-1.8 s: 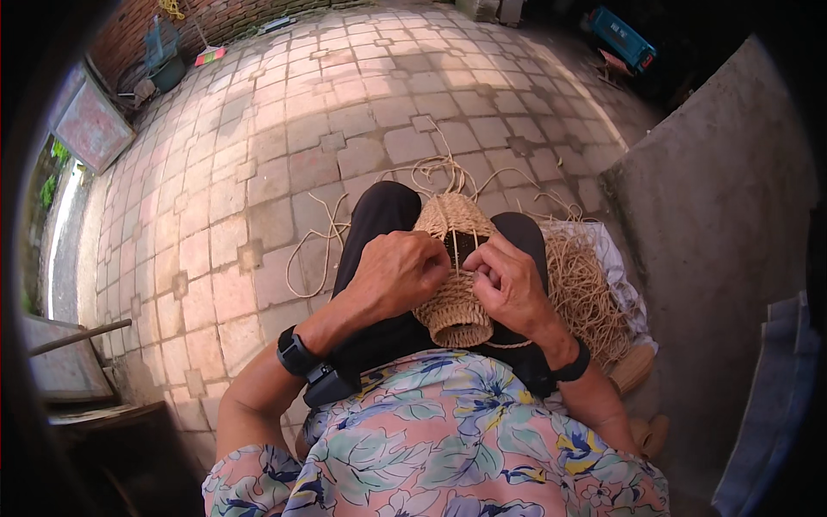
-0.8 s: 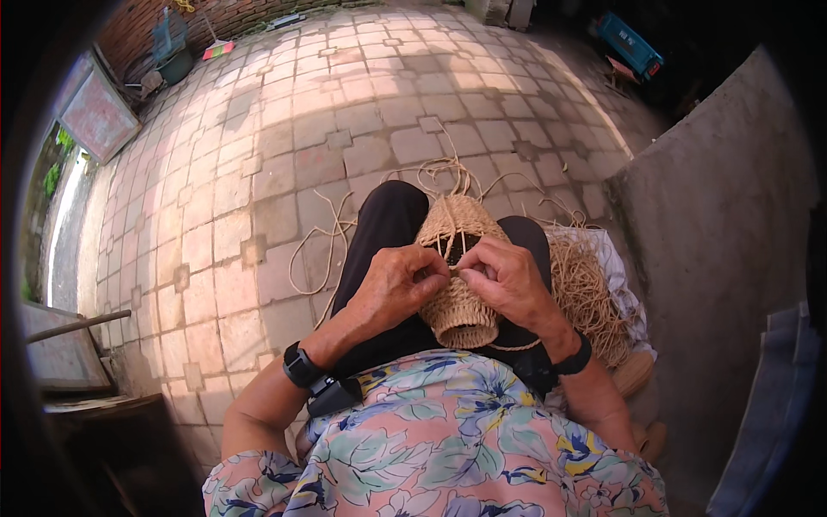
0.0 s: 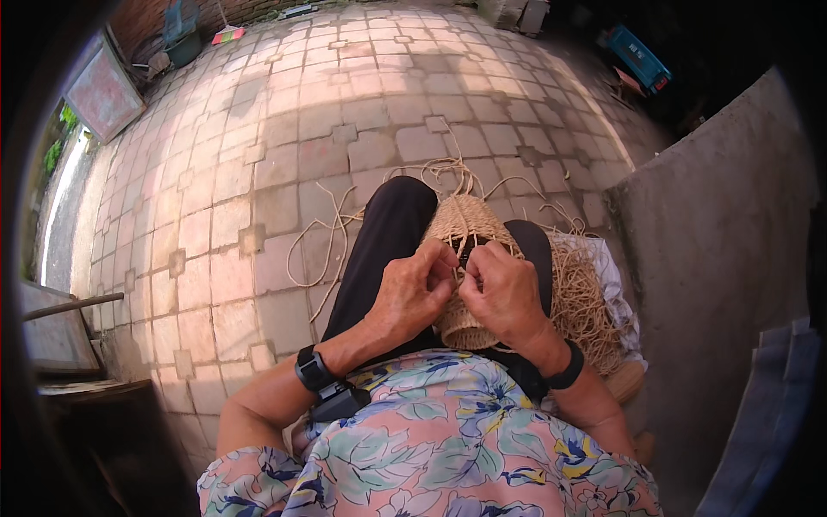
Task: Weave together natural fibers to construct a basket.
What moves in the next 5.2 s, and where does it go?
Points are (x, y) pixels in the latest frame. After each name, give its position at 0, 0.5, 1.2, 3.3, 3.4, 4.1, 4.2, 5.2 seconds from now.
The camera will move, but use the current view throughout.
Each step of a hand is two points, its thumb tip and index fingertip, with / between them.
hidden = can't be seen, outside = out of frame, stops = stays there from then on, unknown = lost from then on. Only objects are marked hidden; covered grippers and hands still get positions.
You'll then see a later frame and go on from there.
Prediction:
twisted fiber weaving cord: (461, 271) (468, 260) (474, 277) (498, 256) (499, 257) (515, 260) (516, 260) (522, 268)
left hand: (449, 281)/(446, 264) (452, 283)/(459, 252) (459, 284)/(467, 257) (453, 292)/(467, 284) (453, 293)/(466, 285) (438, 288)/(456, 284) (442, 282)/(459, 281) (481, 257)/(485, 259)
right hand: (471, 276)/(475, 270) (482, 268)/(483, 259) (492, 276)/(494, 274) (500, 242)/(511, 247) (502, 246)/(514, 252) (523, 253)/(529, 259) (524, 252)/(530, 258) (530, 264)/(530, 268)

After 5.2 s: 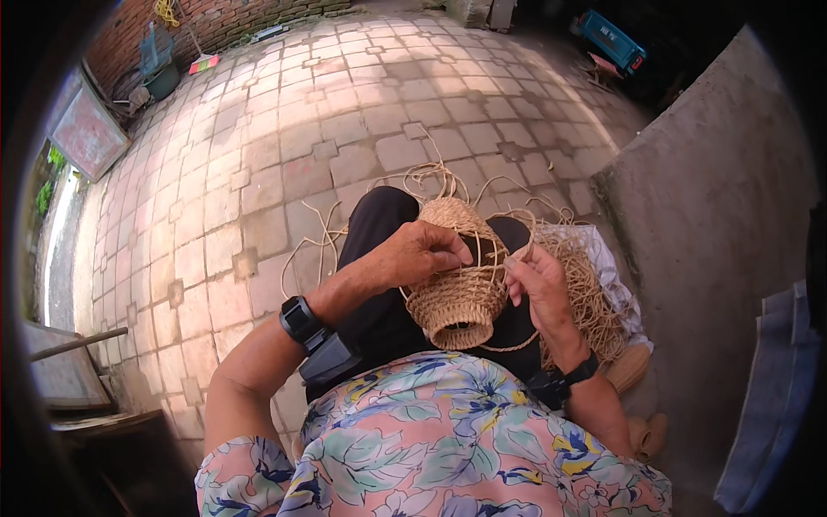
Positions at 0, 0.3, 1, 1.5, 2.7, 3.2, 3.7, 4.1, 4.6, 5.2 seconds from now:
twisted fiber weaving cord: (501, 265) (491, 248) (485, 257) (497, 269) (493, 264) (486, 243) stops
left hand: (458, 258)/(463, 260) (460, 274)/(462, 268) (450, 258)/(454, 259) (453, 273)/(466, 277) (461, 274)/(469, 283) (439, 256)/(454, 255) (429, 265)/(437, 249) (435, 268)/(439, 254) (417, 287)/(409, 284) (403, 281)/(403, 275)
right hand: (510, 259)/(510, 263) (496, 236)/(496, 240) (488, 265)/(495, 256) (499, 277)/(506, 276) (498, 266)/(505, 280) (490, 245)/(497, 250) stops

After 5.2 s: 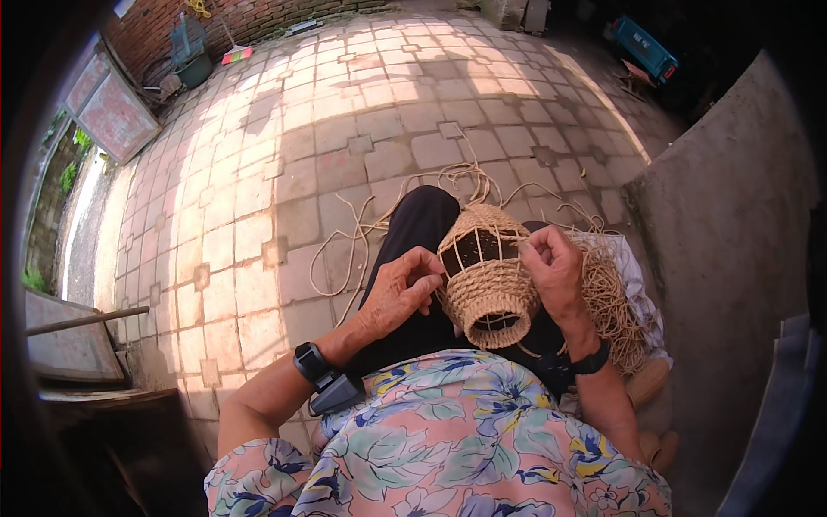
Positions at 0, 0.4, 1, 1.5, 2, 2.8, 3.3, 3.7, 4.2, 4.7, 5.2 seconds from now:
woven fiber basket: (488, 275) (493, 275) (493, 274) (492, 274) (499, 275) (494, 274) (492, 264) (489, 264) (490, 250) stops
twisted fiber weaving cord: (519, 240) (533, 255) (533, 272) (523, 253) (546, 258) (522, 239) (544, 298) (545, 288) (508, 241) (517, 230) (487, 220)
left hand: (437, 278)/(438, 272) (451, 274)/(458, 267) (455, 278)/(462, 268) (453, 278)/(463, 270) (511, 259)/(515, 251) (504, 260)/(507, 262) (454, 253)/(455, 247) (457, 257)/(454, 251) (468, 277)/(467, 271) (471, 268)/(474, 271) (473, 274)/(468, 258)
right hand: (525, 247)/(533, 253) (536, 259)/(538, 266) (537, 282)/(539, 283) (526, 259)/(540, 266) (579, 281)/(586, 281) (540, 244)/(543, 237) (558, 301)/(562, 291) (563, 290)/(563, 292) (518, 262)/(493, 260) (514, 232)/(508, 229) (485, 255)/(486, 249)

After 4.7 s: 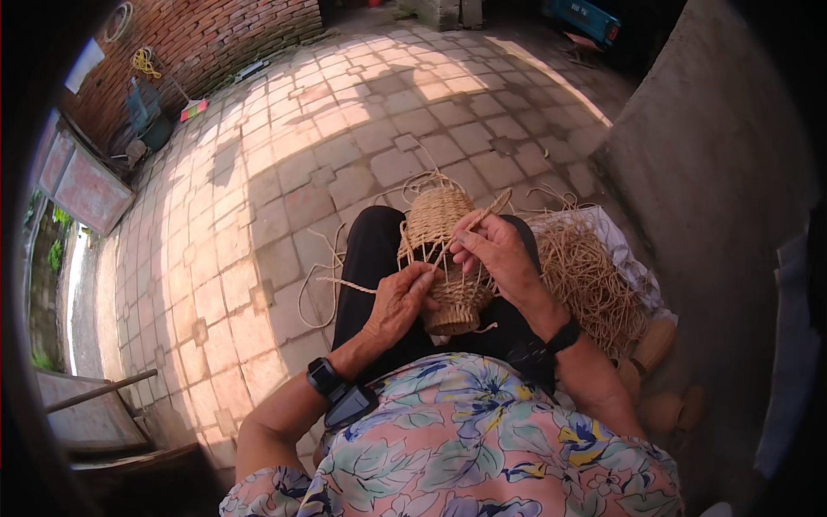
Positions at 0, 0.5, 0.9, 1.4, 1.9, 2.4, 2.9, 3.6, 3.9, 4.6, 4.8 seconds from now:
twisted fiber weaving cord: (465, 230) (435, 226) (474, 258) (475, 248) (479, 248) (513, 254) (498, 256) (490, 288) (483, 293) (512, 263) (492, 262)
left hand: (431, 276)/(436, 278) (435, 281)/(428, 267) (431, 284)/(438, 274) (442, 281)/(444, 284) (425, 273)/(425, 279) (413, 259)/(408, 247) (461, 274)/(465, 260) (472, 280)/(471, 261) (472, 284)/(468, 267) (451, 268)/(445, 255) (450, 269)/(444, 255)
right hand: (462, 232)/(456, 231) (440, 261)/(441, 255) (487, 267)/(490, 255) (480, 253)/(482, 256) (494, 258)/(498, 243) (531, 257)/(534, 236) (516, 262)/(519, 253) (488, 259)/(490, 264) (477, 270)/(479, 277) (527, 259)/(534, 262) (495, 266)/(504, 265)

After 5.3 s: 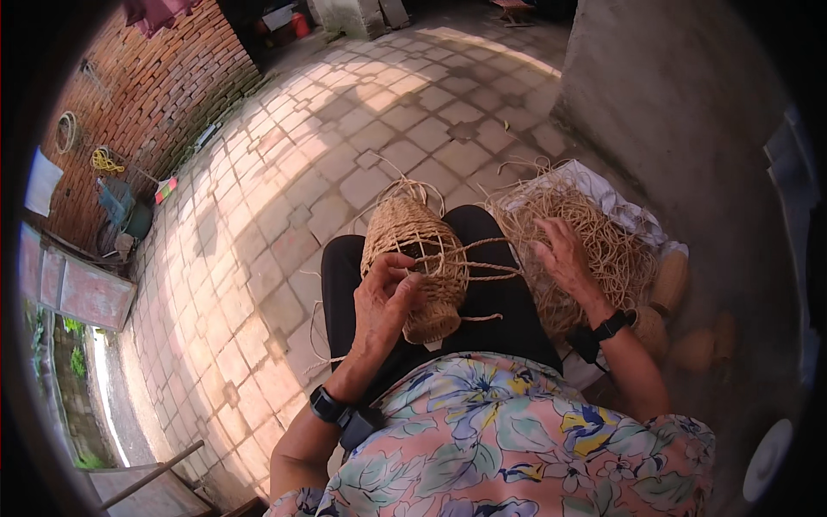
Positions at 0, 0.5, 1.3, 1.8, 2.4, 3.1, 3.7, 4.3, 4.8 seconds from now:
twisted fiber weaving cord: (490, 240) (487, 240) (496, 251) (460, 264) (479, 271) (454, 261) (427, 198) (435, 261) (484, 239)
left hand: (418, 276)/(411, 264) (387, 275)/(391, 270) (444, 305)/(436, 282) (384, 286)/(388, 278) (412, 270)/(414, 260) (388, 282)/(392, 286) (417, 276)/(407, 270) (412, 283)/(404, 273) (409, 268)/(413, 253)
right hand: (535, 244)/(538, 221) (507, 235)/(515, 232) (624, 241)/(628, 236) (463, 265)/(469, 251) (504, 266)/(509, 288) (473, 248)/(464, 253) (421, 240)/(420, 241) (441, 264)/(443, 250) (499, 248)/(501, 251)

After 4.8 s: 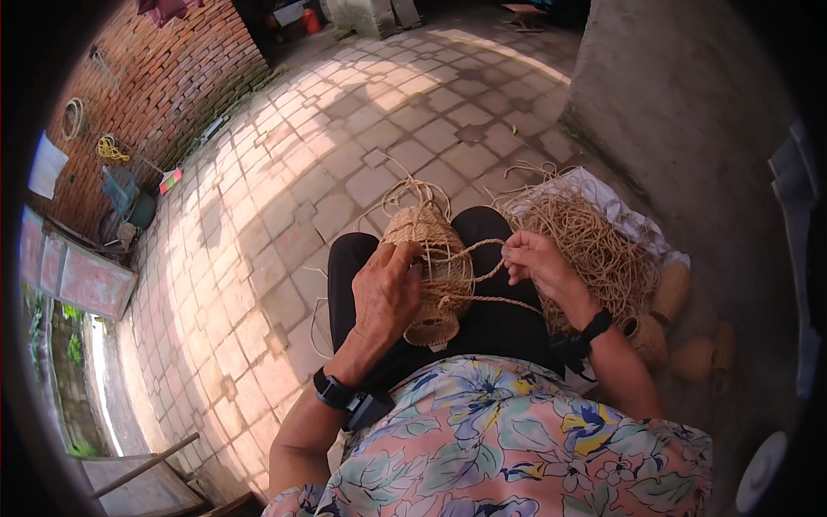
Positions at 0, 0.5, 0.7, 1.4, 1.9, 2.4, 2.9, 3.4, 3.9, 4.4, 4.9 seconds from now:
twisted fiber weaving cord: (490, 243) (453, 265) (434, 242) (419, 258) (326, 272) (490, 243) (492, 249) (458, 253) (498, 259) (506, 244) (492, 274)
left hand: (415, 269)/(419, 254) (427, 272)/(430, 259) (418, 268)/(414, 257) (382, 235)/(371, 229) (208, 271)/(210, 262) (384, 265)/(384, 256) (422, 264)/(424, 258) (423, 264)/(426, 260) (425, 263)/(426, 258) (420, 264)/(422, 256) (382, 255)/(377, 249)
right hand: (504, 252)/(506, 255) (451, 262)/(457, 258) (446, 241)/(452, 233) (459, 264)/(468, 259) (500, 251)/(510, 254) (528, 252)/(534, 252) (536, 253)/(540, 250) (472, 255)/(479, 247) (567, 246)/(572, 242) (570, 248)/(571, 245) (646, 261)/(643, 260)

